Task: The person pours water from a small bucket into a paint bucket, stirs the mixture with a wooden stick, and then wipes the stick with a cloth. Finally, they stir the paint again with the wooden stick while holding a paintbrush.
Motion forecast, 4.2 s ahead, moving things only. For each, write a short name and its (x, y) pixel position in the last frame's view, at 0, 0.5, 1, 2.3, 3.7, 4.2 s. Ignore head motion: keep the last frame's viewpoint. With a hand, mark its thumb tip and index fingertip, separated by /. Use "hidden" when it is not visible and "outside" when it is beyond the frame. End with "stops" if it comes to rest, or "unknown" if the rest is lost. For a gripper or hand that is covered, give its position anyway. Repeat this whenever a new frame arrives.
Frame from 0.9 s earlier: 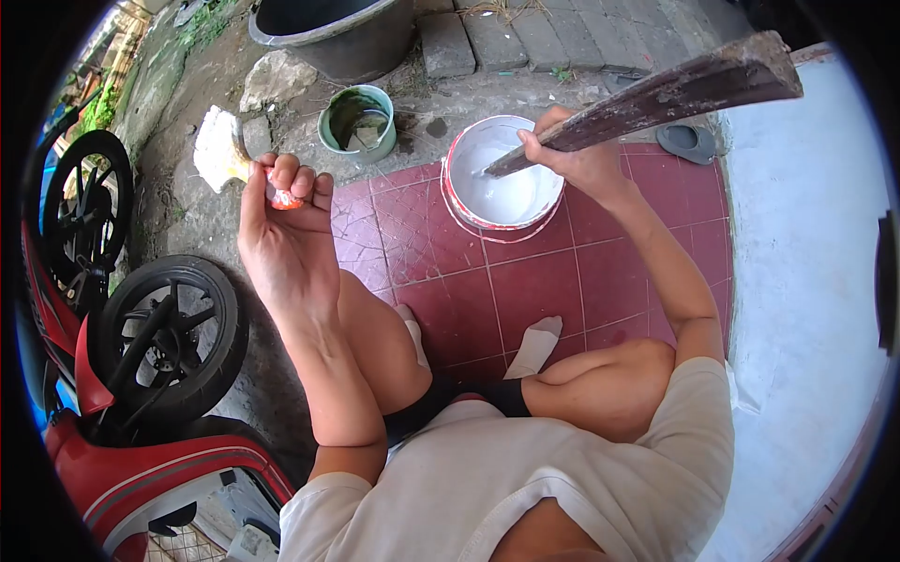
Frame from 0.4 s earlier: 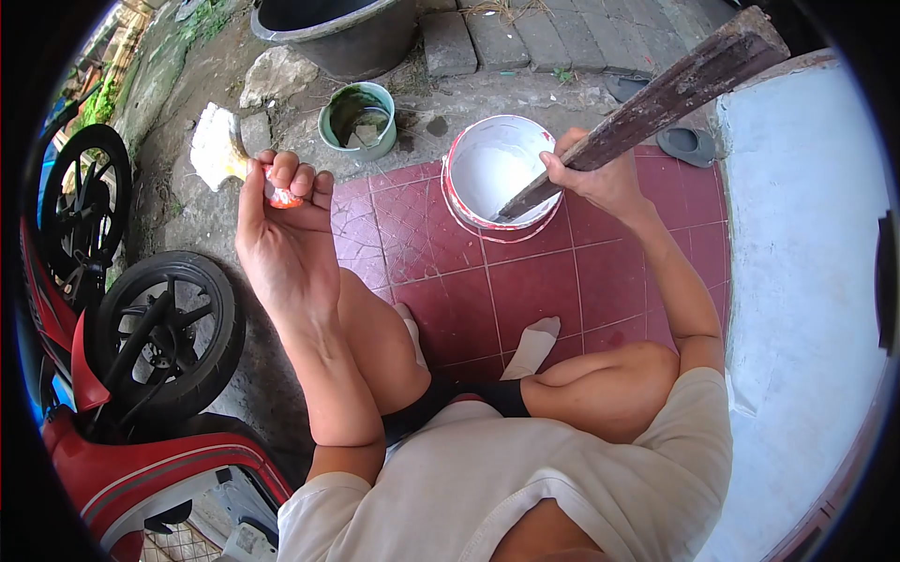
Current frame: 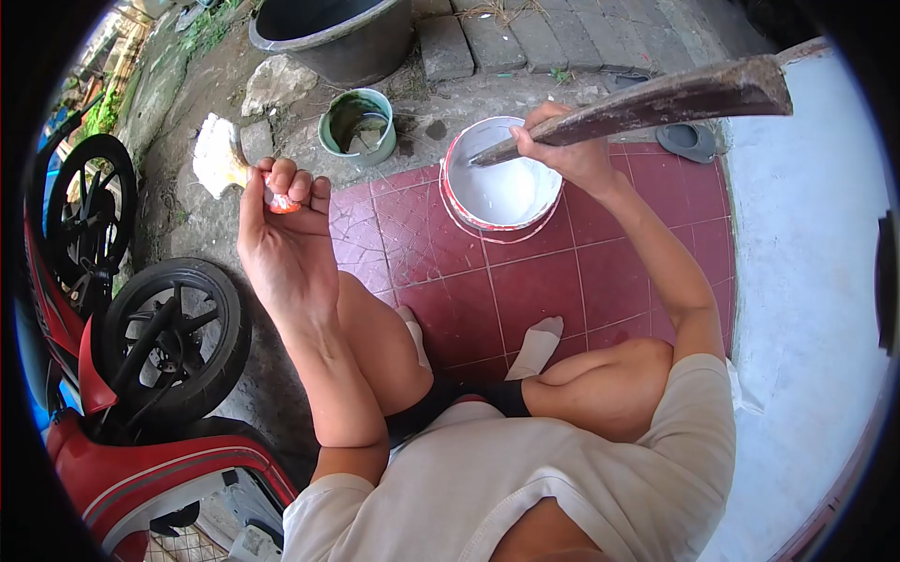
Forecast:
long wooden stick: (633, 110) (612, 92) (622, 83) (615, 80) (548, 96) (623, 100)
paintbrush with orange-tipped handle: (242, 170) (246, 166) (241, 168) (232, 181) (255, 165) (268, 152)
left hand: (249, 177)/(265, 171) (258, 173)/(271, 166) (248, 177)/(265, 168) (239, 186)/(255, 178) (256, 175)/(272, 169) (266, 162)/(283, 158)
right hand: (515, 138)/(533, 136) (516, 157)/(533, 156) (528, 109)/(546, 113) (503, 142)/(527, 137) (499, 143)/(521, 134) (557, 131)/(577, 125)

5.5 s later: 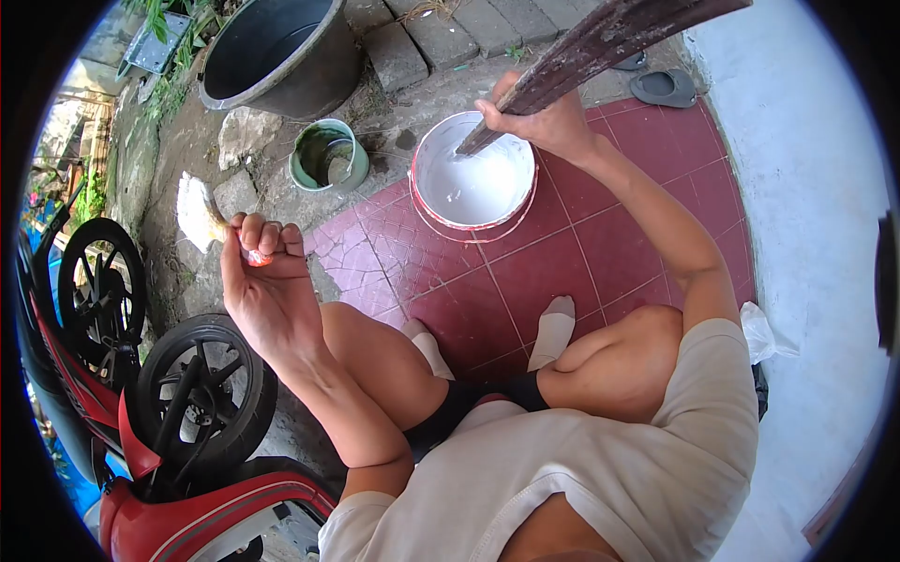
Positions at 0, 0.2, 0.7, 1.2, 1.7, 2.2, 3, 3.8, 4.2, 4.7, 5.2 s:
long wooden stick: (577, 59) (557, 74) (585, 84) (585, 43) (611, 102) (587, 99) (561, 92) (653, 102) (668, 102) (671, 96) (678, 85)
paintbrush with orange-tipped handle: (219, 228) (226, 216) (229, 221) (252, 225) (280, 215) (267, 209) (265, 202) (253, 212) (239, 223) (241, 226) (249, 216)
left hand: (226, 234)/(236, 228) (232, 228)/(243, 214) (243, 224)/(251, 222) (264, 222)/(266, 230) (295, 214)/(305, 215) (280, 204)/(298, 198) (282, 199)/(296, 192) (265, 208)/(277, 200) (256, 219)/(267, 209) (256, 220)/(267, 211) (268, 209)/(279, 205)
right hand: (479, 113)/(500, 110) (473, 138)/(494, 133) (538, 101)/(562, 96) (564, 100)/(590, 95) (592, 87)/(610, 90) (573, 62)/(596, 65) (488, 142)/(512, 141) (606, 85)/(626, 98) (628, 73)/(644, 91) (623, 66)/(638, 83) (637, 56)/(650, 78)

